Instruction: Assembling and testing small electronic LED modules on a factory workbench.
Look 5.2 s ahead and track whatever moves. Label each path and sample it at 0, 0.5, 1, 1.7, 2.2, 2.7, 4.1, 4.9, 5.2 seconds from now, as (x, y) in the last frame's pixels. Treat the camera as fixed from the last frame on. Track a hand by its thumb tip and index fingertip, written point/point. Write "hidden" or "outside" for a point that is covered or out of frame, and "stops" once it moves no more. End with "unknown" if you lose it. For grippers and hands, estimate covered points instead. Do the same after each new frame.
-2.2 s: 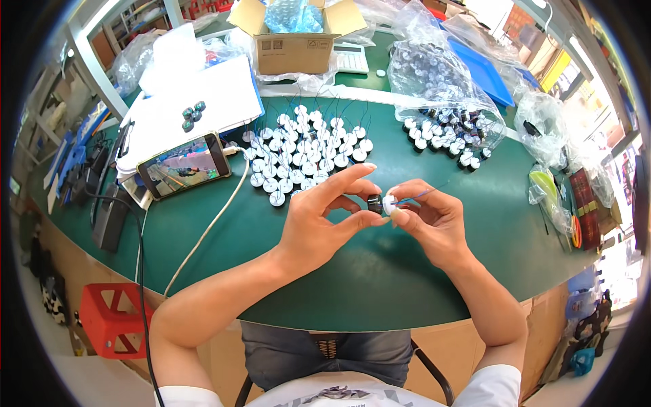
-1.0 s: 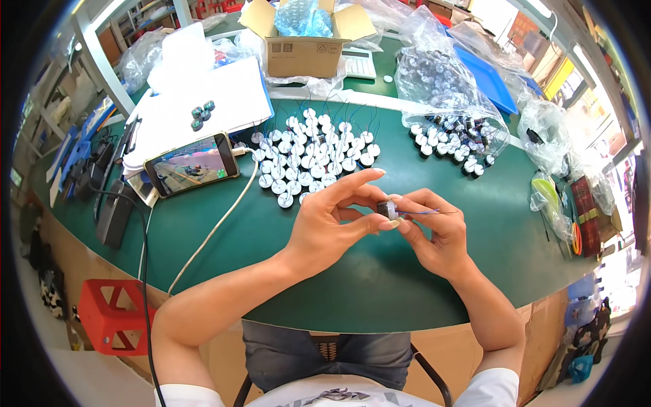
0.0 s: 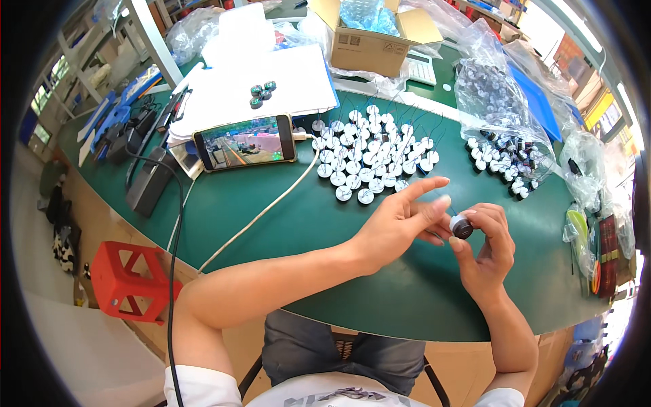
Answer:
black and white wired LED module: (461, 227) (459, 234) (459, 220) (451, 222) (453, 222) (455, 221) (454, 219) (447, 219) (445, 218)
left hand: (444, 205)/(443, 181) (449, 217)/(455, 222) (446, 215)/(448, 194) (440, 216)/(443, 208) (443, 220)/(448, 208) (444, 222)/(448, 208) (444, 217)/(445, 199) (441, 212)/(439, 195) (437, 211)/(436, 192)
right hand: (449, 234)/(466, 214) (447, 243)/(464, 216) (455, 231)/(467, 208) (445, 235)/(455, 210) (446, 234)/(456, 211) (445, 234)/(457, 210) (448, 233)/(459, 210) (441, 233)/(454, 207) (441, 233)/(453, 207)

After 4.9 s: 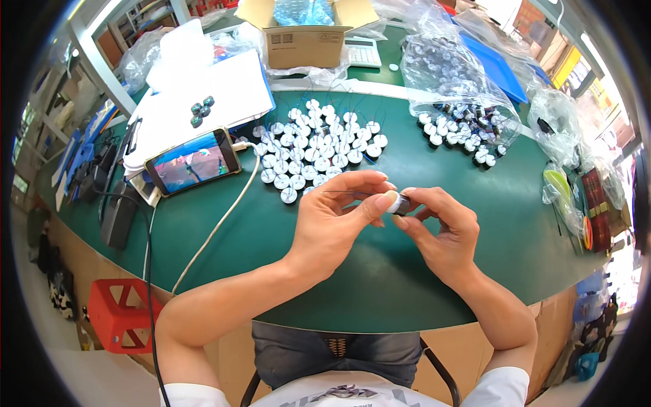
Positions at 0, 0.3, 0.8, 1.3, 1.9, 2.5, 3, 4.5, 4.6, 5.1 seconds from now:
left hand: (387, 198)/(385, 180) (383, 198)/(381, 178) (383, 200)/(379, 181) (381, 208)/(380, 171) (391, 215)/(393, 179) (394, 211)/(398, 181) (394, 211)/(397, 183) (396, 209)/(386, 156) (396, 210)/(387, 154) (395, 204)/(400, 173)
right hand: (396, 220)/(404, 190) (396, 219)/(402, 190) (394, 222)/(404, 199) (395, 224)/(406, 201) (402, 225)/(409, 200) (401, 222)/(407, 197) (401, 221)/(406, 195) (392, 219)/(407, 180) (392, 218)/(408, 177) (390, 222)/(396, 197)

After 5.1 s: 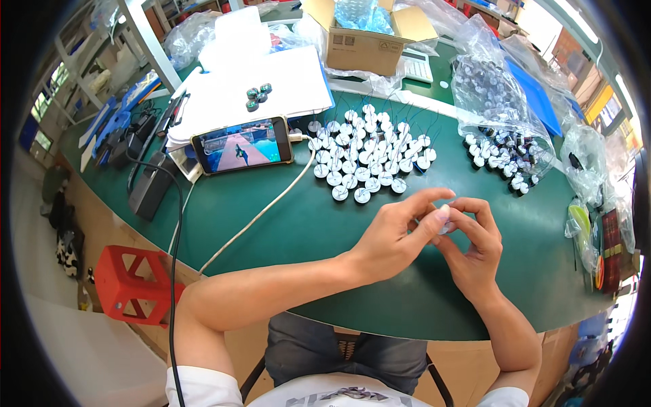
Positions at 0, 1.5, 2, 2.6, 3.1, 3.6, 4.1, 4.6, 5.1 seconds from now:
black and white wired LED module: (446, 225) (438, 221) (430, 211) (408, 189) stops
black and white wired LED module: (478, 162) (478, 162) (478, 162) (478, 162) (478, 162) (478, 162) (474, 163) (468, 183) (450, 219)
left hand: (442, 216)/(448, 188) (448, 233)/(446, 186) (449, 270)/(444, 255) (441, 258)/(449, 226) (434, 254)/(443, 221) (432, 253)/(439, 226) (436, 257)/(441, 230) (445, 228)/(446, 203) (440, 210)/(448, 207)
right hand: (432, 233)/(442, 209) (435, 232)/(439, 208) (434, 228)/(434, 205) (453, 209)/(457, 179) (502, 183)/(510, 159) (465, 186)/(472, 162) (466, 183)/(471, 164) (464, 192)/(467, 176) (437, 233)/(451, 205)

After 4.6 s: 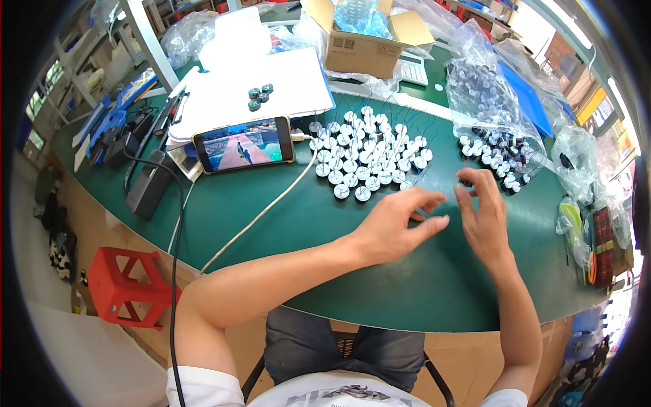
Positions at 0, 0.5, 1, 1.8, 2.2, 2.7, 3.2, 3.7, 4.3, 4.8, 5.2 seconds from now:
black and white wired LED module: (465, 181) (449, 215) (448, 204) (446, 210) (447, 210) (448, 210) (448, 212) (448, 210) (447, 208) (435, 216) (417, 200)
left hand: (442, 224)/(443, 201) (438, 207)/(445, 205) (432, 200)/(435, 201) (431, 203)/(433, 194) (433, 206)/(434, 196) (431, 206)/(431, 191) (436, 214)/(441, 197) (436, 211)/(440, 191) (433, 204)/(431, 170) (427, 215)/(437, 186) (415, 205)/(432, 185)
right hand: (459, 190)/(463, 174) (435, 230)/(448, 202) (437, 222)/(450, 194) (436, 224)/(445, 202) (436, 225)/(443, 201) (437, 225)/(446, 201) (440, 225)/(447, 203) (440, 222)/(444, 200) (437, 221)/(457, 189) (425, 226)/(443, 187) (518, 172)/(538, 147)

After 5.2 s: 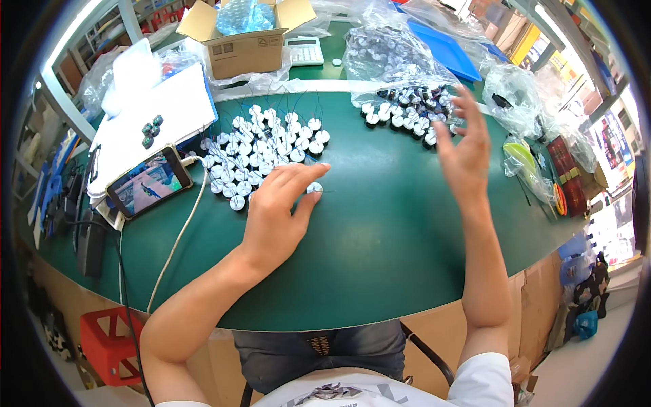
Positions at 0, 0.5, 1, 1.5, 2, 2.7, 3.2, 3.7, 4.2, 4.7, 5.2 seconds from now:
black and white wired LED module: (314, 189) (300, 182) stops
black and white wired LED module: (444, 141) (450, 141) (363, 184) (352, 198) (348, 199) (353, 199) (355, 193) (347, 205) (355, 197) (365, 189) (353, 200)
left hand: (316, 195)/(326, 168) (361, 251)/(373, 209) (359, 213)/(350, 169) (350, 205)/(348, 164) (346, 206)/(343, 182) (340, 200)/(341, 184) (345, 204)/(337, 167) (341, 203)/(343, 175) (336, 205)/(354, 177) (347, 206)/(325, 148) (344, 202)/(345, 194)
right hand: (436, 125)/(453, 92) (447, 144)/(458, 107) (365, 192)/(383, 132) (350, 206)/(345, 173) (346, 210)/(347, 189) (345, 209)/(344, 185) (348, 204)/(351, 180) (343, 218)/(339, 198) (344, 223)/(342, 211) (356, 201)/(360, 179) (346, 209)/(348, 186)

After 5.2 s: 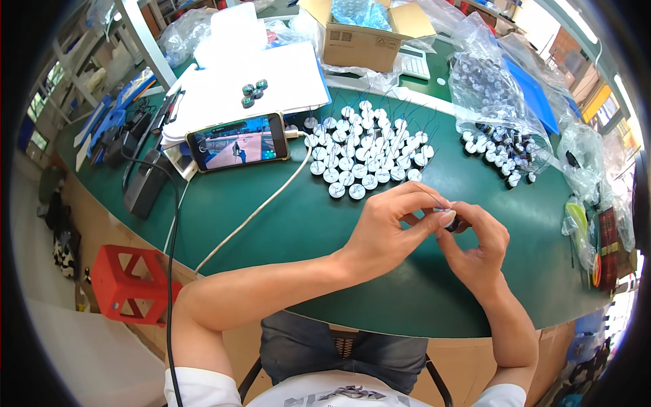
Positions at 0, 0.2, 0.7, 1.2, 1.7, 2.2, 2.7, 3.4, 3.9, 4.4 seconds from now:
black and white wired LED module: (450, 220) (451, 220) (441, 209) (443, 210) (444, 213) (442, 213) (438, 211) (426, 206) (417, 202) hidden
black and white wired LED module: (531, 177) (531, 177) (531, 177) (531, 177) (531, 177) (531, 177) (531, 177) (531, 177) (562, 176) (452, 223)
left hand: (444, 219)/(446, 212) (442, 214)/(445, 208) (433, 201)/(436, 197) (433, 205)/(434, 195) (432, 212)/(434, 200) (431, 212)/(431, 189) (435, 223)/(439, 183) (435, 241)/(463, 220) (444, 253)/(465, 233) (447, 221)/(453, 196)
right hand: (438, 226)/(449, 205) (437, 227)/(454, 207) (442, 224)/(453, 200) (442, 223)/(454, 202) (440, 226)/(454, 208) (441, 225)/(455, 206) (435, 221)/(455, 183) (532, 187)/(554, 162) (556, 177)/(578, 160) (456, 223)/(452, 203)

